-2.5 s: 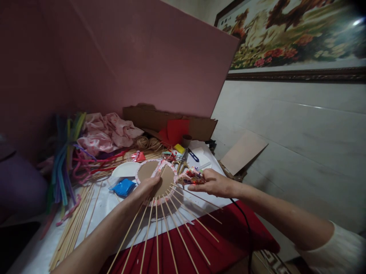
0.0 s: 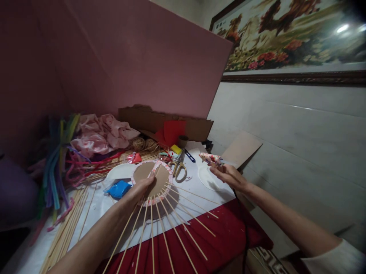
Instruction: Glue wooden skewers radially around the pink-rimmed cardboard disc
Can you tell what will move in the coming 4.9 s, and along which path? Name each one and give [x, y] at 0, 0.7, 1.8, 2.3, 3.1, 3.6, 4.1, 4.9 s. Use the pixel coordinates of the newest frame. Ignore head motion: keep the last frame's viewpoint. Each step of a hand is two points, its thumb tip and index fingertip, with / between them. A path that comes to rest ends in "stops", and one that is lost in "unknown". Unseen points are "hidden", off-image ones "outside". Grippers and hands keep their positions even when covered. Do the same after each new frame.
pink-rimmed cardboard disc with skewers: [152, 180] [152, 179] [102, 151] [99, 153] [116, 158] [138, 169] [149, 173] [149, 173]
wooden skewer: [88, 212] [88, 212] hidden hidden [157, 178] [183, 171] [188, 179] [184, 187]
left hand: [157, 175]/[163, 178] [154, 173]/[157, 172] [96, 148]/[111, 145] [92, 147]/[106, 144] [110, 153]/[121, 153] [136, 167]/[145, 167] [147, 171]/[154, 169] [147, 168]/[155, 170]

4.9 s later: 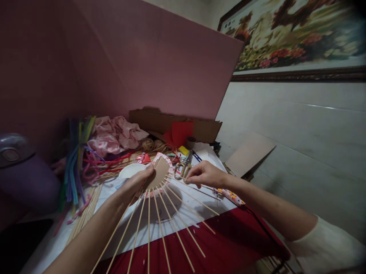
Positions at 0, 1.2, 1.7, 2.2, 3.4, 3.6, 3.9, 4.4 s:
wooden skewer: [194, 188] [193, 178] stops

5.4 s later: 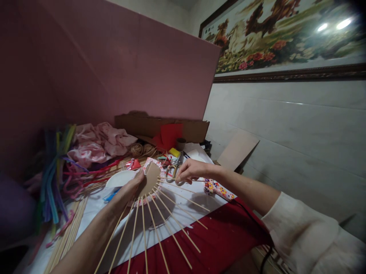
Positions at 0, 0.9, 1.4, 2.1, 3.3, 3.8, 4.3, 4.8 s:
pink-rimmed cardboard disc with skewers: [149, 179] [150, 177] [150, 178] [150, 180] [141, 193] [142, 194] [135, 191] [123, 187]
wooden skewer: [184, 180] [183, 179] [184, 179] [184, 178] [179, 182] [180, 183] [174, 174] [163, 163]
left hand: [150, 173]/[155, 170] [150, 174]/[156, 175] [150, 174]/[155, 173] [152, 179]/[158, 176] [153, 184]/[152, 184] [153, 184]/[152, 183] [148, 179]/[147, 180] [137, 173]/[135, 172]
right hand: [179, 181]/[178, 183] [180, 181]/[180, 182] [179, 181]/[179, 182] [181, 180]/[180, 181] [176, 185]/[175, 186] [176, 185]/[175, 186] [179, 158]/[178, 165] [176, 171]/[172, 170]

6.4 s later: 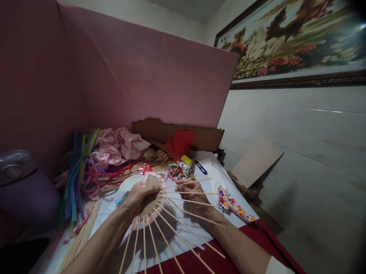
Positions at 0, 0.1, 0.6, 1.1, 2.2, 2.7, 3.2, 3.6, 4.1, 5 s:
right hand: [180, 186]/[178, 183] [180, 186]/[178, 183] [179, 187]/[177, 183] [179, 187]/[177, 182] [178, 191]/[175, 186] [177, 192]/[175, 189] [175, 194]/[172, 194] [174, 196]/[171, 198] [172, 201]/[171, 201] [172, 202]/[171, 203]

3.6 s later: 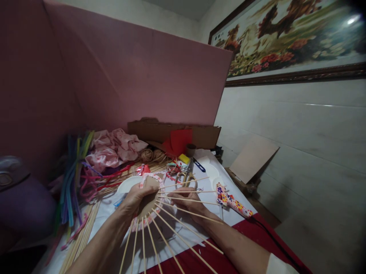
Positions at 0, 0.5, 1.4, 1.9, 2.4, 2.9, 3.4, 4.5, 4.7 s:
right hand: [172, 195]/[170, 198] [171, 201]/[170, 200] [171, 201]/[170, 202] [170, 201]/[169, 203] [170, 201]/[172, 207] [170, 201]/[171, 205] [171, 202]/[170, 205] [176, 206]/[172, 204] [172, 199]/[171, 204]

